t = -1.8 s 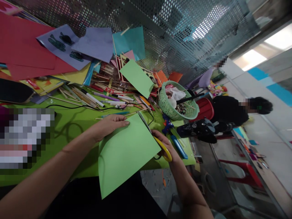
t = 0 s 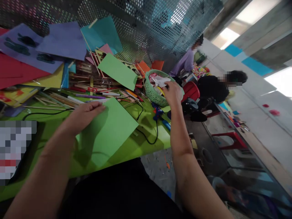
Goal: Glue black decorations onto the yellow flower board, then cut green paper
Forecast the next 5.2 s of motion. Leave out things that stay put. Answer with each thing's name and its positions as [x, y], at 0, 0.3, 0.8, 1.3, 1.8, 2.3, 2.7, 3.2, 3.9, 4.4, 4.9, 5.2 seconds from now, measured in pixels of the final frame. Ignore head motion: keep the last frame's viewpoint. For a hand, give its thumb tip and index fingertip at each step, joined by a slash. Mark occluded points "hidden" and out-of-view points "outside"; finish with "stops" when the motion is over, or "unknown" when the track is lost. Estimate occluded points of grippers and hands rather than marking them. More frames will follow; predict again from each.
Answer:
light green paper sheet: [108, 131] [96, 113] [100, 127] [103, 144] [112, 145] stops
thin green paper strip: hidden [130, 127] [131, 125] [141, 129] [187, 155] hidden hidden hidden hidden hidden hidden hidden
wooden skewer: hidden [131, 123] [131, 123] [131, 123] [131, 123] [116, 121] [115, 122] [111, 125] stops
left hand: [107, 108]/[106, 111] [79, 96]/[82, 96] [97, 106]/[97, 107] [110, 120]/[108, 119] [119, 119]/[118, 118] [102, 144]/[106, 136] [103, 150]/[106, 138] [100, 148]/[104, 138] [97, 147]/[103, 137] [98, 148]/[106, 132] [99, 147]/[104, 135] [99, 146]/[102, 136]
right hand: [165, 87]/[164, 84] [137, 118]/[137, 119] [137, 131]/[135, 129] [146, 133]/[140, 132] [199, 153]/[195, 151] [134, 123]/[131, 121] [132, 120]/[132, 122] [128, 122]/[128, 124] [127, 121]/[127, 122] [131, 120]/[130, 120] [129, 122]/[128, 123] [130, 122]/[128, 123]

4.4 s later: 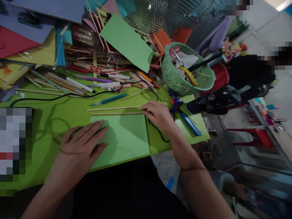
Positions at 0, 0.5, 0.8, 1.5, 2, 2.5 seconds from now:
left hand: [103, 143]/[112, 126] [104, 143]/[110, 129] [104, 142]/[108, 129] [101, 141]/[104, 127] [102, 139]/[103, 123] [101, 138]/[106, 119]

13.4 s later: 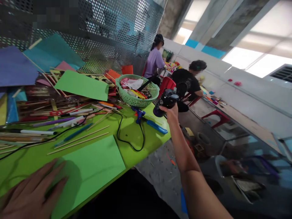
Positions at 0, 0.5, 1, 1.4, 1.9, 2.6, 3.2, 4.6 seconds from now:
blue hot glue gun: [139, 114] [139, 114] [139, 114] [140, 114] [138, 114] [131, 110] [118, 108] [96, 138]
right hand: [160, 106]/[168, 99] [160, 110]/[166, 105] [149, 123]/[150, 119] [137, 120]/[137, 120] [140, 121]/[140, 121] [136, 124]/[138, 123] [137, 126]/[136, 115] [80, 152]/[87, 153]

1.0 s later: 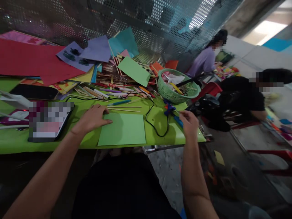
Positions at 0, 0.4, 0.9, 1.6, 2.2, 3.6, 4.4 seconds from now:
blue hot glue gun: [169, 108] [170, 107] [169, 106] [166, 98] [156, 92] [132, 109] [126, 111]
left hand: [111, 121]/[107, 113] [118, 124]/[118, 116] [151, 134]/[153, 124] [166, 114]/[170, 114] [163, 105]/[165, 107] [124, 137]/[124, 125] [123, 138]/[123, 125]
right hand: [179, 115]/[181, 113] [167, 110]/[166, 110] [171, 111]/[170, 111] [170, 108]/[170, 109] [172, 108]/[172, 100] [126, 110]/[127, 115] [116, 111]/[125, 119]

